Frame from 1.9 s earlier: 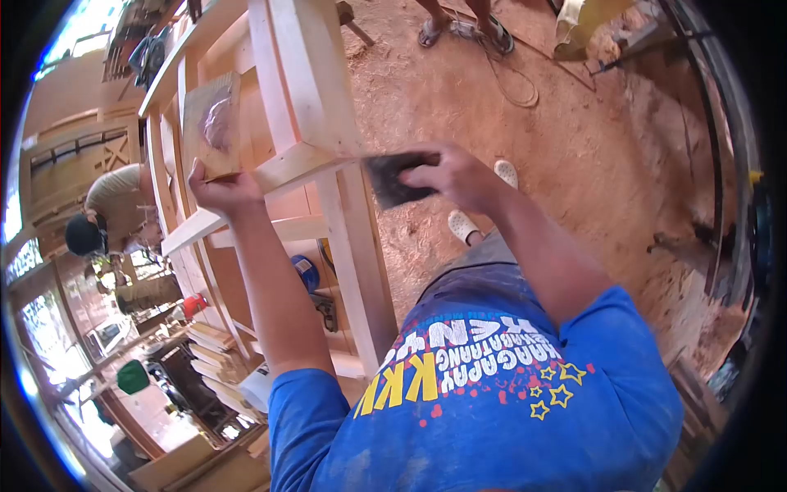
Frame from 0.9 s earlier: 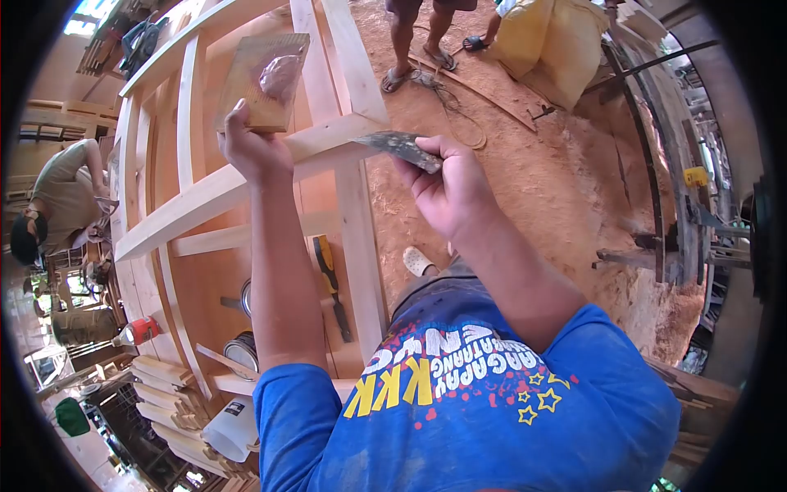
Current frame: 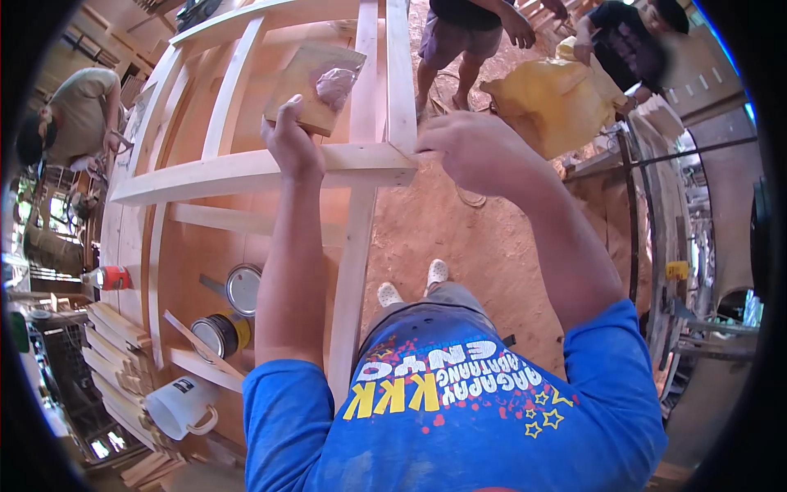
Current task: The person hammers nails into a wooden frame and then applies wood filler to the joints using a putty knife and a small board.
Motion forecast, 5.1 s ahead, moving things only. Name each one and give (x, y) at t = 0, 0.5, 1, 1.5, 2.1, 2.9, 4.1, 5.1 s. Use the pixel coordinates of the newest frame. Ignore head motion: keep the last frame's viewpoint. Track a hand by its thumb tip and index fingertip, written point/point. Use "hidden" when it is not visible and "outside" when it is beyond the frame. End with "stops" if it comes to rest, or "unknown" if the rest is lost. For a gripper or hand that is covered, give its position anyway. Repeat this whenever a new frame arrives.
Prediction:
small wooden board with pink filler: (316, 89) (313, 88) (299, 87) (276, 117) (262, 115) (341, 45) stops
dark flat metal putty scraper: (421, 145) (424, 175) (495, 169) (467, 101) (449, 96) outside outside outside
left hand: (294, 97)/(286, 90) (295, 100)/(286, 96) (275, 111)/(274, 105) (258, 118)/(248, 116) (258, 123)/(243, 136) (344, 43)/(327, 58) (352, 35)/(335, 60) (355, 52)/(339, 62)
right hand: (454, 153)/(426, 145) (457, 178)/(431, 187) (505, 172)/(491, 164) (446, 114)/(437, 114) (458, 91)/(442, 96) outside outside outside

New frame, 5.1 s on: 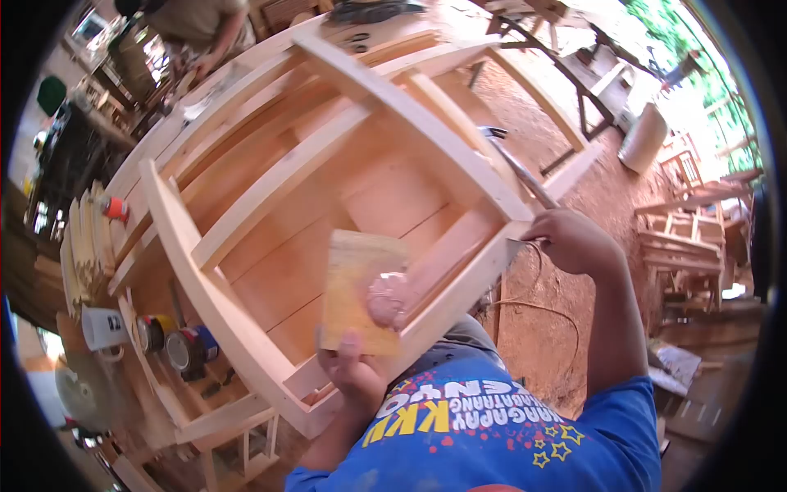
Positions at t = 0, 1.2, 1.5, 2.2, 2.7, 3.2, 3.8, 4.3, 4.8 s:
small wooden board with pink filler: (364, 293) (586, 154) (579, 138) (540, 133) (478, 196) (505, 195) (450, 355) (387, 419) (344, 414)
dark flat metal putty scraper: (519, 247) (619, 186) (614, 176) (591, 164) (554, 214) (577, 209) (506, 306) (469, 321) (466, 316)
left hand: (351, 337)/(338, 318) (587, 177)/(584, 170) (585, 162)/(575, 156) (564, 163)/(533, 140) (505, 235)/(462, 207) (511, 228)/(484, 203) (450, 389)/(439, 336) (397, 438)/(390, 402) (364, 434)/(350, 399)
right hand: (546, 250)/(527, 242) (613, 203)/(625, 181) (613, 198)/(621, 173) (594, 172)/(588, 162) (564, 221)/(550, 216) (582, 204)/(577, 199) (509, 307)/(506, 295) (462, 320)/(448, 306) (462, 317)/(463, 307)

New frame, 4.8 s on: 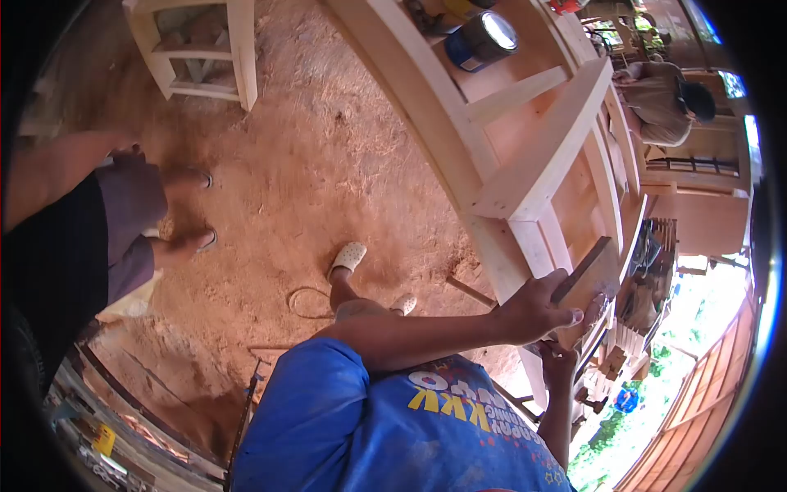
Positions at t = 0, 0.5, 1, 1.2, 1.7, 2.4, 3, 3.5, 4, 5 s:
small wooden board with pink filler: (587, 292) (594, 290) (561, 229) (557, 211) (627, 344) (590, 412) (559, 446) (588, 390) (569, 372) (572, 357)
dark flat metal putty scraper: (539, 348) (547, 338) (527, 346) (514, 350) (523, 436) (496, 444) (534, 470) (497, 443) (499, 393) (493, 396)
left hand: (578, 316)/(574, 289) (578, 314)/(579, 286) (546, 249)/(536, 221) (544, 216)/(534, 200) (627, 351)/(626, 326) (590, 425)/(595, 400) (564, 453)/(564, 435) (595, 397)/(593, 379) (577, 380)/(581, 361) (581, 375)/(587, 347)
right hand: (542, 346)/(544, 344) (543, 350)/(551, 343) (519, 354)/(522, 350) (507, 354)/(511, 349) (528, 441)/(534, 432) (498, 450)/(501, 441) (514, 476)/(531, 476) (489, 442)/(506, 443) (490, 389)/(508, 397) (478, 398)/(501, 397)

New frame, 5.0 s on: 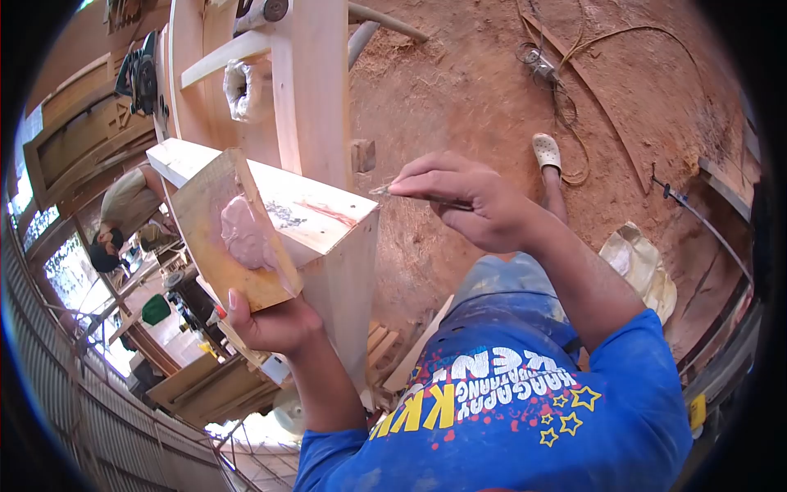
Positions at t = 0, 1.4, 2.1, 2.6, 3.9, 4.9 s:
small wooden board with pink filler: (236, 234) (234, 235) (236, 237) (238, 237) (216, 258) (209, 269)
dark flat metal putty scraper: (418, 196) (384, 249) (376, 214) (367, 230) (372, 202) (367, 336)
left hand: (227, 296)/(219, 255) (228, 297)/(222, 251) (231, 297)/(223, 263) (233, 297)/(227, 262) (231, 287)/(225, 265) (232, 300)/(228, 275)
right hand: (449, 211)/(400, 191) (414, 283)/(381, 264) (417, 208)/(356, 219) (408, 272)/(347, 251) (384, 202)/(357, 201) (355, 333)/(362, 313)

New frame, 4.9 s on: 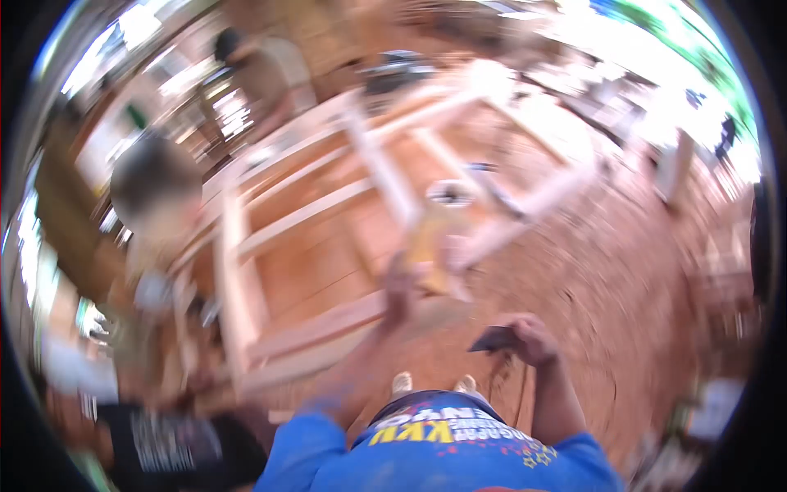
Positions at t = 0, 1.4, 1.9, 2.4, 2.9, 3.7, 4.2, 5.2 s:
small wooden board with pink filler: (434, 248) (464, 298) (438, 223) (418, 263) (422, 264) (425, 265) (417, 263) (418, 263)
dark flat metal putty scraper: (496, 339) (503, 346) (529, 347) (500, 323) (483, 328) (492, 329) (496, 310) (486, 304)
left hand: (423, 270)/(424, 260) (436, 326)/(450, 291) (413, 256)/(422, 243) (409, 283)/(398, 260) (419, 278)/(401, 253) (417, 282)/(397, 259) (404, 276)/(389, 258) (406, 275)/(392, 259)
right hand: (521, 328)/(495, 332) (486, 382)/(488, 361) (527, 361)/(520, 344) (499, 326)/(492, 316) (479, 337)/(482, 318) (494, 335)/(487, 317) (504, 313)/(483, 309) (494, 308)/(473, 299)

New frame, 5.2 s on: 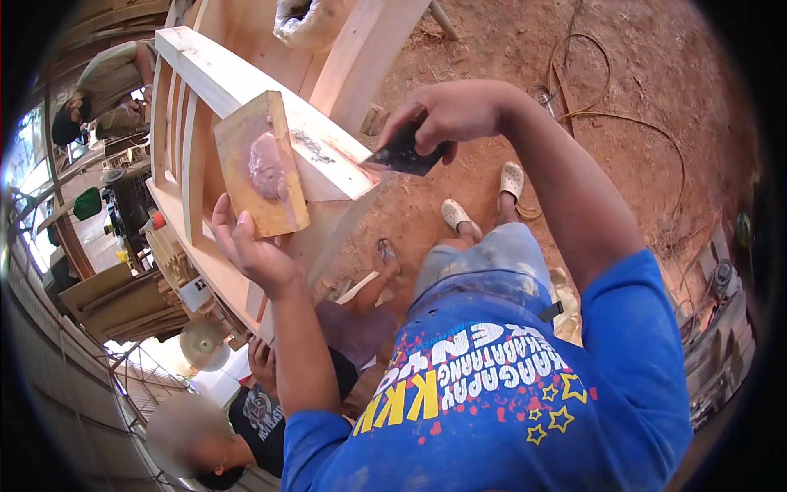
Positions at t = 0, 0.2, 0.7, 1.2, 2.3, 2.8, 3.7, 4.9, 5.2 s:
small wooden board with pink filler: (261, 166) (261, 166) (260, 170) (257, 169) (252, 237) (250, 242) (224, 265) (321, 26) (344, 35)
dark flat metal putty scraper: (407, 150) (424, 156) (419, 173) (474, 199) (498, 188) (448, 188) (373, 251) outside outside
left hand: (239, 215)/(228, 193) (237, 215)/(225, 194) (237, 218)/(219, 201) (231, 204)/(232, 191) (226, 273)/(230, 256) (225, 277)/(228, 264) (218, 298)/(224, 258) (320, 53)/(308, 60) (366, 54)/(341, 68)
right hand: (424, 153)/(384, 150) (445, 154)/(399, 151) (438, 180)/(400, 181) (489, 199)/(464, 191) (518, 191)/(489, 175) (456, 194)/(437, 171) (382, 273)/(369, 218) outside outside

